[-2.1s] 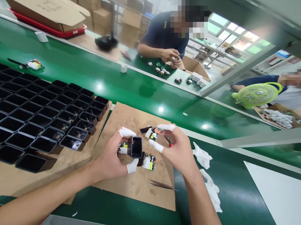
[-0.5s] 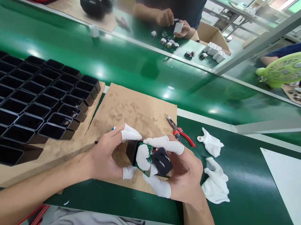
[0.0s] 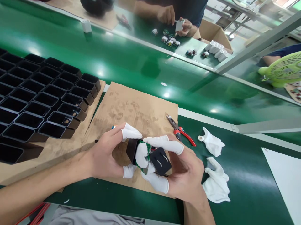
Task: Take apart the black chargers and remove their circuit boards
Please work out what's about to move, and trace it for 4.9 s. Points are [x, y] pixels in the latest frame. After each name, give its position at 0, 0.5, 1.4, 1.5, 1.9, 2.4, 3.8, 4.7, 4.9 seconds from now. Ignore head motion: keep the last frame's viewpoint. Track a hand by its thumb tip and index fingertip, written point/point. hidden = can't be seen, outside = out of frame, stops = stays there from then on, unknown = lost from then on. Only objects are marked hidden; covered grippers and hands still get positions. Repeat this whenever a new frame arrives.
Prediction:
circuit board with black plug cap: [150, 157] [150, 158] [147, 157] [146, 157] [146, 155] [157, 162] [147, 160] [145, 158] [144, 158]
right hand: [138, 172]/[149, 140] [140, 169]/[149, 139] [136, 168]/[143, 142] [136, 170]/[143, 141] [136, 167]/[142, 141] [145, 173]/[157, 143] [136, 172]/[144, 143] [134, 171]/[141, 145] [134, 169]/[140, 144]

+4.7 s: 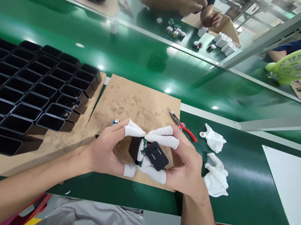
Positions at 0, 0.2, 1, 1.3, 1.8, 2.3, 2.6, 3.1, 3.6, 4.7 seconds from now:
black charger shell: [135, 149] [134, 149] [135, 147] [135, 148] [140, 171] outside hidden outside outside outside
circuit board with black plug cap: [148, 153] [147, 152] [146, 151] [145, 151] [154, 178] outside hidden outside outside hidden
left hand: [136, 156]/[147, 140] [135, 154]/[145, 139] [136, 159]/[146, 138] [135, 158]/[147, 138] [144, 184]/[152, 161] unknown
right hand: [136, 165]/[144, 139] [136, 163]/[143, 138] [136, 163]/[149, 127] [133, 157]/[145, 128] [143, 188]/[172, 156] unknown

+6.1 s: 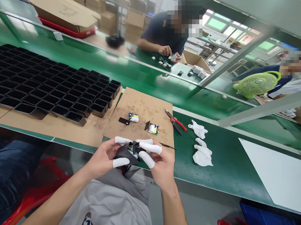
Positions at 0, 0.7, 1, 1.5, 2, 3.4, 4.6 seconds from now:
black charger shell: [126, 154] [125, 144] [126, 142] [128, 139] [127, 138] [143, 142] [142, 124]
circuit board with black plug cap: [134, 149] [128, 142] [129, 141] [130, 138] hidden hidden [147, 125]
left hand: [129, 161]/[130, 144] [124, 146]/[128, 139] [120, 145]/[129, 139] [120, 143]/[128, 136] [124, 142]/[132, 130] [114, 135]/[116, 127] [148, 131]/[147, 119]
right hand: [139, 152]/[139, 144] [134, 148]/[127, 141] [139, 149]/[128, 142] [139, 147]/[128, 141] [135, 146]/[126, 139] [150, 140]/[147, 136] unknown

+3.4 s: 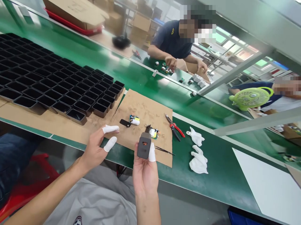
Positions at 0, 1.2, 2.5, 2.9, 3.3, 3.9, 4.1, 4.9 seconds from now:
black charger shell: [144, 146] [143, 128] [143, 144] [143, 135] [143, 132] [144, 137] [146, 141] [140, 126]
circuit board with black plug cap: hidden [147, 129] [148, 146] [148, 136] [147, 133] [151, 138] [154, 142] [168, 126]
red and black needle-nose pliers: [173, 126] [173, 126] [176, 127] [184, 136] [170, 147] [166, 147] [170, 151] [182, 136]
left hand: [115, 137]/[117, 129] [148, 135]/[149, 123] [144, 145]/[151, 139] [148, 139]/[151, 127] [145, 132]/[152, 123] [145, 135]/[150, 130] [144, 136]/[147, 136] [141, 127]/[147, 118]

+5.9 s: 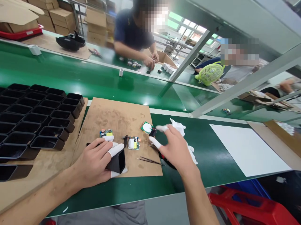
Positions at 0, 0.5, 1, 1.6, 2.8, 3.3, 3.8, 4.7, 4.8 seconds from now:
black charger shell: [117, 161] [104, 150] [111, 156] [118, 150] [116, 153] stops
circuit board with black plug cap: [148, 129] [132, 134] [132, 131] [129, 145] [123, 147] [127, 144] [124, 147] stops
left hand: [117, 158]/[121, 151] [109, 161]/[111, 133] [119, 165]/[119, 142] [127, 167]/[124, 135] [126, 166]/[124, 140] [126, 164]/[125, 138] [125, 165]/[125, 138] [124, 162]/[125, 139] [124, 162]/[125, 138]
right hand: [152, 137]/[155, 132] [128, 144]/[138, 126] [130, 138]/[139, 115] [123, 175]/[142, 118] [121, 168]/[135, 126] [123, 159]/[142, 123] [121, 167]/[135, 127] [123, 167]/[131, 131] [124, 163]/[130, 130]

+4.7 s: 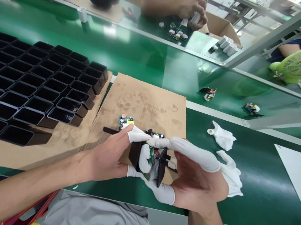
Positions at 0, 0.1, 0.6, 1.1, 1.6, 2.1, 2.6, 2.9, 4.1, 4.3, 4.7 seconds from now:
black charger shell: [135, 156] [135, 156] [135, 155] [137, 155] [135, 157] [135, 157] [135, 156] [136, 154] [105, 222] outside [107, 203]
circuit board with black plug cap: [150, 161] [151, 161] [150, 160] [161, 165] [154, 163] [152, 163] [149, 162] [147, 159] outside outside [112, 216]
left hand: [144, 169]/[153, 142] [144, 169]/[153, 142] [144, 170]/[153, 142] [146, 172]/[154, 142] [143, 171]/[155, 142] [139, 167]/[153, 142] [139, 163]/[154, 142] [141, 166]/[154, 143] outside/[113, 180] outside/[100, 198] [118, 218]/[104, 184]
right hand: [142, 178]/[172, 140] [145, 175]/[174, 140] [147, 172]/[172, 140] [145, 186]/[178, 138] [144, 186]/[177, 142] [140, 184]/[176, 142] [143, 179]/[162, 142] [138, 170]/[168, 133] outside/[128, 224] unknown

